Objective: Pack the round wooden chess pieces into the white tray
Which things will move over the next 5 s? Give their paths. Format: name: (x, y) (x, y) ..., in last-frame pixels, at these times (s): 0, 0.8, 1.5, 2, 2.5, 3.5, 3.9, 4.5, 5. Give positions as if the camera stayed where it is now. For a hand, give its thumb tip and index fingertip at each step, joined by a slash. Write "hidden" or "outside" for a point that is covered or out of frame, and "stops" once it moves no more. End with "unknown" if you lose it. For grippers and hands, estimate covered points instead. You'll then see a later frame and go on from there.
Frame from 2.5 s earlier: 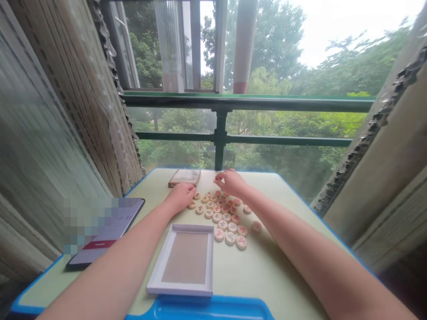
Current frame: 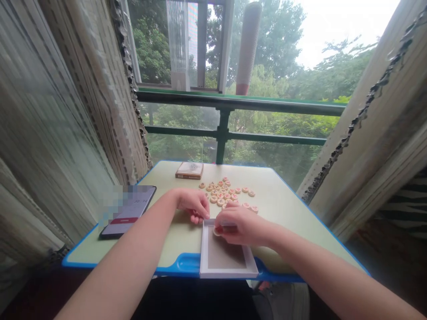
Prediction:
round wooden chess piece: (218, 231) (211, 228) (209, 227) (209, 228) (209, 228) (209, 228) hidden hidden hidden
round wooden chess piece: (246, 206) (246, 206) (246, 206) (245, 205) (244, 204) (214, 223) (209, 225) stops
right hand: (225, 233)/(217, 232) (216, 228)/(215, 228) (218, 226)/(212, 229) (230, 205)/(224, 206) (249, 205)/(245, 205) (218, 226)/(214, 224) (214, 227)/(209, 227) (215, 224)/(214, 224) (237, 190)/(235, 193)

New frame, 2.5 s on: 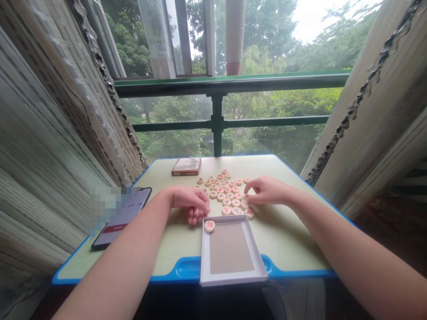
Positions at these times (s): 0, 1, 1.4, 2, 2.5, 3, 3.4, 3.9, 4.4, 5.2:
round wooden chess piece: (246, 197) (215, 221) (210, 224) stops
right hand: (251, 198)/(248, 197) (219, 225)/(214, 223) (213, 227)/(208, 227) (214, 223)/(213, 223) (236, 183)/(235, 187) (248, 173)/(242, 169) (237, 184)/(233, 187) (247, 178)/(242, 181) (260, 169)/(253, 173) (250, 179)/(244, 179)

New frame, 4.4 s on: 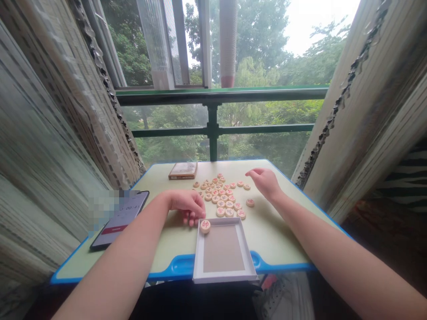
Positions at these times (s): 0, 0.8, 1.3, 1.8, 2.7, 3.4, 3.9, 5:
white shallow tray: (223, 249) (223, 248) (225, 248) (222, 245) (218, 243) (211, 242) (198, 236) (199, 233)
round wooden chess piece: (220, 176) (220, 176) (220, 176) (220, 176) (220, 176) (221, 168) (205, 213) (201, 216)
left hand: (205, 217)/(202, 221) (201, 221)/(201, 218) (202, 221)/(200, 219) (201, 220)/(198, 217) (196, 217)/(194, 214) (193, 213)/(190, 210) (189, 207)/(186, 203) (185, 206)/(184, 204)
right hand: (251, 172)/(245, 176) (242, 182)/(237, 182) (250, 178)/(246, 179) (246, 177)/(241, 178) (219, 173)/(220, 171) (220, 168)/(218, 166) (210, 218)/(205, 221) (196, 225)/(201, 220)

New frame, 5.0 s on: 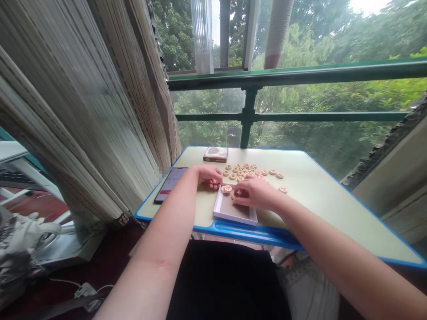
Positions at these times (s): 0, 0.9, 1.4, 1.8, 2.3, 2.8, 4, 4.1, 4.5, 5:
round wooden chess piece: (238, 194) (232, 200) (232, 199) (228, 197) (227, 199) (225, 200) stops
right hand: (234, 200)/(238, 197) (232, 196)/(224, 190) (233, 200)/(243, 199) (234, 198)/(235, 198) (234, 199)/(236, 201) (234, 199)/(233, 200) (237, 201)/(228, 201) (237, 201)/(229, 202) (236, 201)/(227, 201) (235, 198)/(233, 204)

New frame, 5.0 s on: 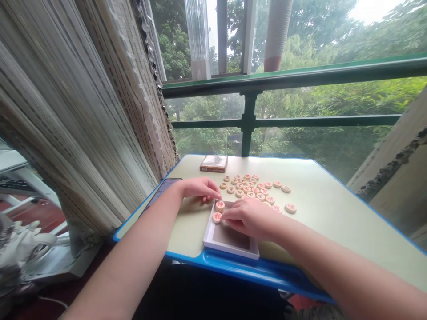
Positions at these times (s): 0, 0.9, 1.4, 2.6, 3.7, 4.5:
left hand: (221, 200)/(220, 202) (221, 198)/(216, 203) (220, 204)/(216, 204) (220, 202)/(216, 203) (223, 197)/(221, 200) (213, 199)/(211, 200)
right hand: (229, 220)/(228, 226) (224, 224)/(222, 227) (219, 220)/(226, 224) (222, 220)/(220, 224) (248, 194)/(247, 197) (251, 206)/(252, 207)

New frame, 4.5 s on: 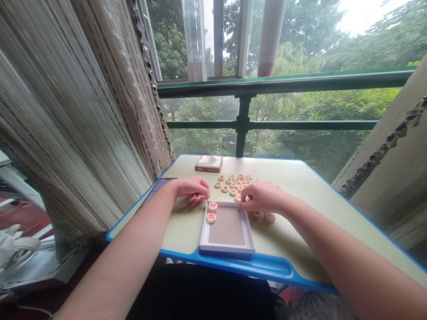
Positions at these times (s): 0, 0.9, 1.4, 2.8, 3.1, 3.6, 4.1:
round wooden chess piece: (281, 206) (281, 206) (281, 206) (281, 206) (281, 206) (283, 207) (263, 184)
left hand: (208, 197)/(206, 198) (215, 202)/(212, 203) (214, 201)/(211, 201) (231, 173)/(229, 175) (232, 173)/(230, 177) (228, 177)/(233, 169) (222, 180)/(232, 174)
right hand: (244, 204)/(245, 205) (265, 192)/(272, 197) (267, 182)/(269, 188) (259, 180)/(258, 182) (267, 204)/(269, 203) (288, 213)/(281, 206) (263, 183)/(261, 182)

